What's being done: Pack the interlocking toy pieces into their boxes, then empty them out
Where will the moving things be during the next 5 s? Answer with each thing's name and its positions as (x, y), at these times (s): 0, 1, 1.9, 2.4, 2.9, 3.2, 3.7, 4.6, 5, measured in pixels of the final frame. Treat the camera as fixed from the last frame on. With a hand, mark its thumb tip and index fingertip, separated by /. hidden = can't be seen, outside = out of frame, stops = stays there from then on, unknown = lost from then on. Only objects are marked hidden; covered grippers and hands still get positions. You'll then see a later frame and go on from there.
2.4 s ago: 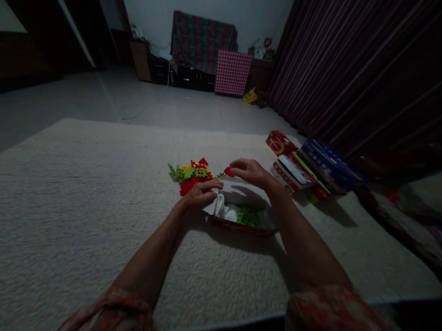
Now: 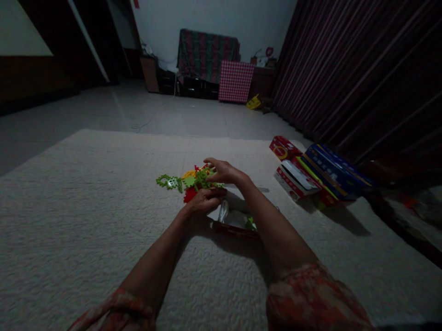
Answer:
dark red cardboard box: (236, 220) (243, 218) (242, 218) (248, 216) (248, 212) (245, 206) stops
small bunch of green interlocking pieces: (250, 222) (249, 225) (213, 169) (218, 172) stops
left hand: (219, 202)/(226, 196) (220, 201)/(226, 196) (222, 201)/(227, 195) (221, 199)/(226, 192) (216, 187)/(217, 183) (215, 186)/(216, 181) (225, 196)/(223, 184) (220, 189)/(223, 187) (222, 191)/(223, 186)
right hand: (209, 178)/(204, 163) (252, 222)/(247, 222) (215, 170)/(213, 166) (277, 181)/(280, 174) (271, 195)/(271, 183) (271, 191)/(274, 177) unknown

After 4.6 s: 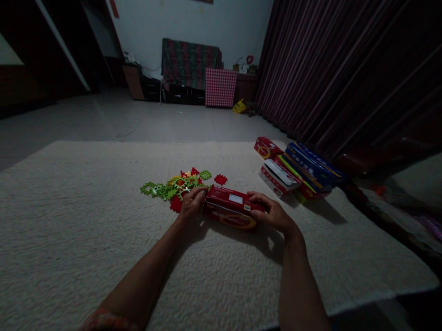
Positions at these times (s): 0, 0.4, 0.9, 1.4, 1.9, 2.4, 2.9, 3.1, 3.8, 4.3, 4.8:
dark red cardboard box: (233, 208) (233, 207) (235, 209) (234, 210) (233, 207) (233, 206) (234, 205) (235, 206) (235, 206) (242, 204) (250, 174)
left hand: (206, 192)/(209, 189) (207, 194)/(209, 189) (207, 198)/(210, 190) (206, 200)/(210, 191) (207, 200)/(211, 192) (206, 202)/(210, 194) (205, 203)/(208, 196) (204, 203)/(208, 196) (207, 201)/(209, 194) (217, 199)/(218, 192) (219, 189)/(222, 182)
right hand: (251, 212)/(250, 203) (250, 214)/(249, 204) (247, 220)/(244, 200) (247, 219)/(243, 200) (244, 228)/(243, 199) (246, 225)/(243, 199) (246, 227)/(242, 200) (246, 228)/(242, 199) (244, 221)/(241, 196) (250, 218)/(247, 194) (258, 187)/(253, 169)

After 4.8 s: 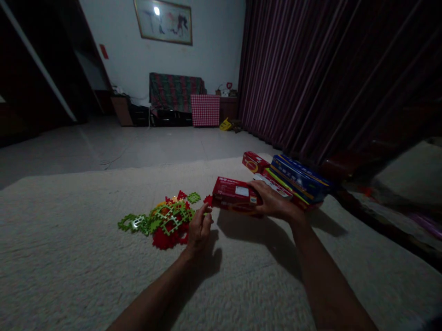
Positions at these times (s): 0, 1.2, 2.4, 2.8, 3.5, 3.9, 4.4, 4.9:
dark red cardboard box: (236, 196) (207, 163) (201, 163) stops
white and red cardboard box: (274, 186) (274, 186) (274, 186) (274, 186) (266, 189) (261, 191) stops
left hand: (208, 214)/(210, 205) (218, 219)/(223, 218) stops
right hand: (249, 206)/(241, 187) (217, 169)/(210, 160) (219, 180)/(218, 171) (232, 189)/(228, 182) unknown

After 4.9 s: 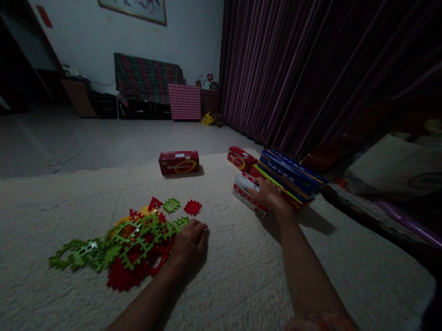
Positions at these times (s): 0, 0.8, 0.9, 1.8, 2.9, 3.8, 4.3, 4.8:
white and red cardboard box: (251, 192) (223, 173) (222, 172) (216, 161) (211, 163) stops
blue cardboard box: (291, 173) (291, 173) (291, 173) (291, 173) (291, 173) (288, 171) (235, 216) (234, 250)
left hand: (205, 231)/(209, 232) (204, 231)/(209, 234) (205, 231)/(209, 235) (205, 230)/(209, 238) (207, 230)/(210, 237) (203, 232)/(207, 231) (189, 248)/(198, 234) (200, 251)/(206, 227)
right hand: (248, 187)/(253, 182) (232, 176)/(224, 167) (232, 178)/(228, 162) (220, 172)/(224, 157) (220, 182)/(228, 169) (277, 175)/(295, 164) (237, 219)/(241, 194) (239, 237)/(235, 223)

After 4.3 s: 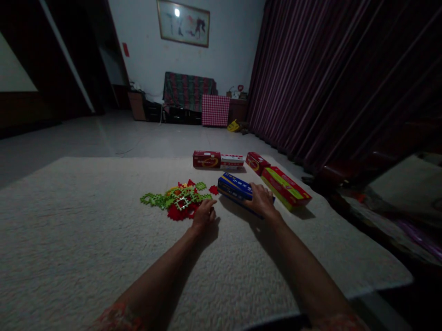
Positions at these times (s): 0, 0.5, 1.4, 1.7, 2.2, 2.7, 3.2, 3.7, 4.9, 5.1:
blue cardboard box: (243, 193) (240, 210) (239, 208) (239, 208) (243, 208) (244, 206) (244, 206) (244, 208) (229, 214) (230, 213)
left hand: (211, 211)/(218, 203) (218, 213)/(224, 198) (217, 212)/(224, 200) (217, 212)/(224, 200) (218, 212)/(224, 201) (217, 212)/(224, 201) (218, 205)/(222, 197) (223, 195)/(225, 190) (198, 205)/(208, 201) (198, 205)/(208, 201)
right hand: (245, 198)/(251, 184) (244, 207)/(243, 200) (246, 211)/(242, 204) (247, 206)/(242, 201) (249, 200)/(245, 196) (257, 189)/(250, 189) (257, 184)/(251, 180) (244, 199)/(243, 195) (232, 203)/(225, 201) (222, 210)/(223, 217)

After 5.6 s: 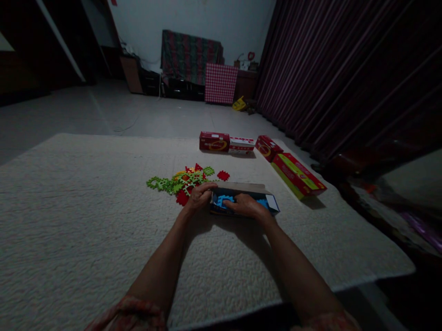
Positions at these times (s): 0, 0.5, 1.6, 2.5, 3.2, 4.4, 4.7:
bunch of blue interlocking pieces: (225, 201) (225, 201) (226, 200) (192, 167) (187, 186) stops
left hand: (209, 193)/(217, 189) (208, 193)/(218, 189) (209, 193)/(217, 188) (210, 192)/(217, 186) (219, 191)/(229, 184) (257, 200)/(249, 204) (259, 206)/(249, 204)
right hand: (222, 201)/(232, 207) (224, 203)/(228, 204) (226, 203)/(228, 203) (189, 167)/(196, 171) (264, 198)/(261, 187) (262, 206)/(257, 190) (263, 208)/(258, 191)

